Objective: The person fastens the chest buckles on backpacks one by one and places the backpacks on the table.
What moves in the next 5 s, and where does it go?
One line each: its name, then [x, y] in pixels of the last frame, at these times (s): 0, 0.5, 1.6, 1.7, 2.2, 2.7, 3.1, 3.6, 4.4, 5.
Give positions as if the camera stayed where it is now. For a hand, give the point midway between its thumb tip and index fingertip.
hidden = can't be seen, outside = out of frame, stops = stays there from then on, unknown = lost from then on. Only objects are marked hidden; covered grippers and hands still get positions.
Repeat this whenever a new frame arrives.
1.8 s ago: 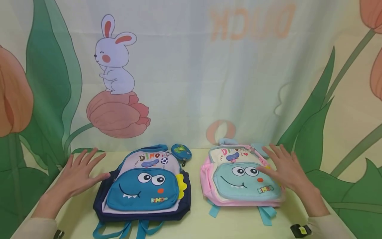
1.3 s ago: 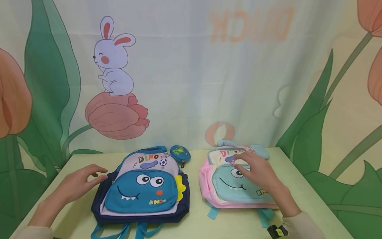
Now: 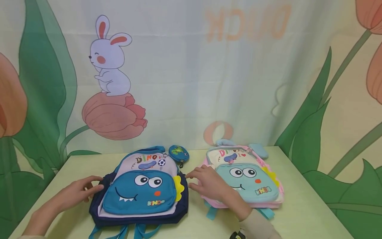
left hand: [111, 178] [111, 180] [112, 181] [111, 181] [112, 181] [113, 181] [113, 181] [113, 180] [113, 174] [116, 161]
right hand: [187, 177] [182, 181] [180, 185] [180, 184] [180, 185] [181, 186] [181, 186] [181, 187] [181, 186] [174, 185]

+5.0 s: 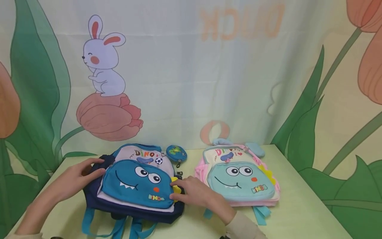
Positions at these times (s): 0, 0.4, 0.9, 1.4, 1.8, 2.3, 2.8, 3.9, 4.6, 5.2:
navy and teal dinosaur backpack: [135, 183] [135, 182] [136, 180] [137, 178] [136, 176] [133, 174] [132, 175] [143, 176] [146, 177] [150, 178]
left hand: [112, 162] [114, 156] [117, 148] [122, 143] [129, 140] [135, 138] [144, 138] [163, 143] [169, 143] [176, 144]
right hand: [171, 185] [171, 187] [170, 187] [167, 187] [164, 188] [156, 191] [151, 194] [170, 172] [181, 152] [182, 148]

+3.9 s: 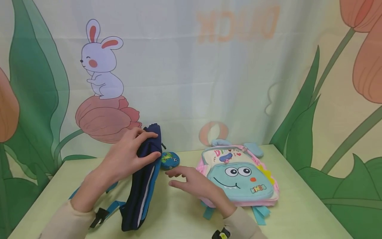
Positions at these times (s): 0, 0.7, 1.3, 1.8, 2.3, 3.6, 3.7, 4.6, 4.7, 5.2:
navy and teal dinosaur backpack: [142, 178] [145, 179] [149, 179] [151, 180] [153, 181] [161, 182] [161, 182] [162, 183] [161, 183] [158, 185]
left hand: [161, 144] [167, 144] [174, 146] [178, 148] [178, 158] [145, 175] [146, 176] [140, 171] [141, 172] [143, 172]
right hand: [169, 173] [179, 153] [181, 149] [181, 145] [186, 148] [197, 156] [197, 156] [200, 161] [199, 162] [197, 165]

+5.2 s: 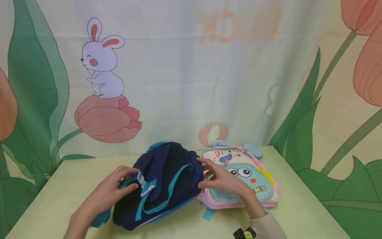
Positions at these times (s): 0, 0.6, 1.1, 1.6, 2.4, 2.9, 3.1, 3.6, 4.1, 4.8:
navy and teal dinosaur backpack: [158, 185] [153, 187] [147, 190] stops
left hand: [144, 173] [139, 176] [140, 181] [141, 182] [140, 183] [139, 184] [138, 183] [137, 182] [137, 181] [134, 180]
right hand: [197, 166] [191, 173] [185, 187] [184, 189] [184, 183] [173, 182] [166, 181] [148, 180] [143, 181] [136, 185]

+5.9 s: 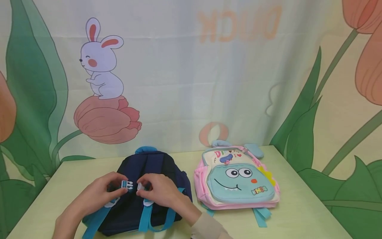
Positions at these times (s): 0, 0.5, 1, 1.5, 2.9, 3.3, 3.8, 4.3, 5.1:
left hand: [134, 180] [135, 180] [133, 179] [134, 176] [146, 180] [148, 180] stops
right hand: [141, 182] [148, 177] [153, 175] [155, 173] [154, 176] [154, 177] [156, 177] [155, 178] [154, 180]

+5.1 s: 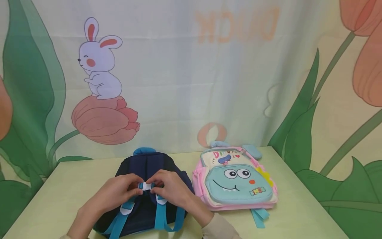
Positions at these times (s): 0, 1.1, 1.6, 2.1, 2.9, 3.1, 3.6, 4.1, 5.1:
left hand: [146, 183] [163, 181] [181, 184] [194, 185] [205, 180] [206, 180] [207, 179] [208, 180] [211, 185]
right hand: [152, 181] [174, 171] [187, 168] [200, 165] [226, 161] [232, 161] [245, 161] [254, 163] [256, 166]

